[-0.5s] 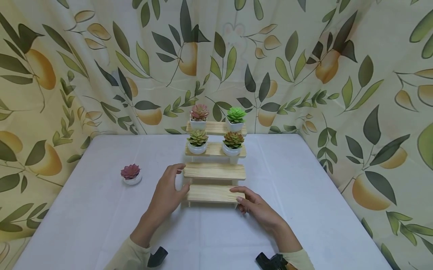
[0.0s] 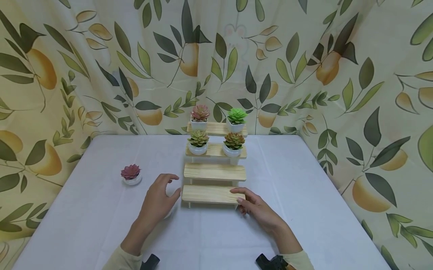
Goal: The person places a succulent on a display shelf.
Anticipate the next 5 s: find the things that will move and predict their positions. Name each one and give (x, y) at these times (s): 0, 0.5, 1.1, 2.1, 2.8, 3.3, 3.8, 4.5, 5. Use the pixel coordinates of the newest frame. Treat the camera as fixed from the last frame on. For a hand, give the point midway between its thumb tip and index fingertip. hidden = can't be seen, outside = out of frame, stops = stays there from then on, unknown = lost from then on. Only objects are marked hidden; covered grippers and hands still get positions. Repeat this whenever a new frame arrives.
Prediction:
pink succulent in round white pot: (161, 205) (161, 205) (161, 205) (160, 207) (161, 206) (161, 205) (162, 201) (167, 195) (171, 191)
left hand: (187, 184) (184, 195) (178, 198) (173, 205) (173, 207) (173, 206) (174, 202) (180, 195) (184, 191)

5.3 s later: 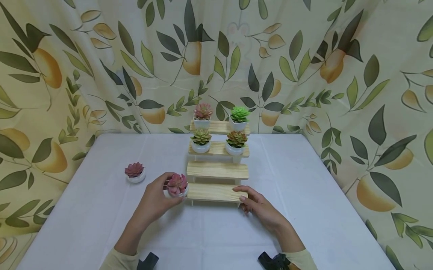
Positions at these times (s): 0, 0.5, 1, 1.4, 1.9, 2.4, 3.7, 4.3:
pink succulent in round white pot: (177, 186) (181, 184) (186, 179) (189, 176) (193, 172) (195, 168) (199, 164) (199, 164)
left hand: (189, 187) (193, 185) (198, 180) (201, 176) (204, 172) (208, 169) (210, 165) (209, 165)

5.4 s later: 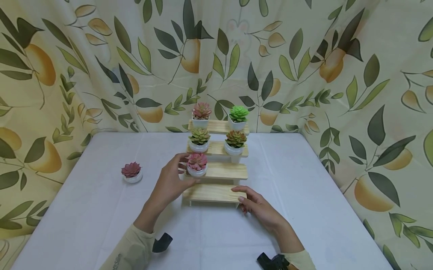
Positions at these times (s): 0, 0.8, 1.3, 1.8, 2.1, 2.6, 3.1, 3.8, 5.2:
left hand: (202, 167) (182, 176) (166, 180) (149, 183) (136, 182) (136, 178) (138, 175) (143, 170) (143, 172)

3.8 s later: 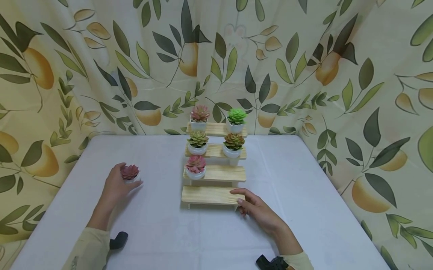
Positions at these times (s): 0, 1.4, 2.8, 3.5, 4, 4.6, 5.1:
dark red succulent in round white pot: (130, 175) (131, 175) (136, 177) (142, 182) (150, 185) (159, 188) (169, 191)
left hand: (141, 173) (141, 175) (149, 176) (156, 181) (165, 185) (173, 188) (182, 191)

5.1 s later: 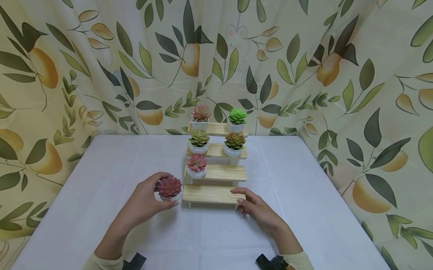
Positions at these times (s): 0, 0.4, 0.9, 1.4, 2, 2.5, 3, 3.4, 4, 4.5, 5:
dark red succulent in round white pot: (170, 189) (180, 190) (191, 188) (198, 187) (210, 186) (223, 181) (231, 176) (232, 172) stops
left hand: (183, 190) (193, 190) (204, 188) (209, 187) (222, 186) (234, 183) (243, 176) (242, 173) (242, 169) (241, 167) (236, 169)

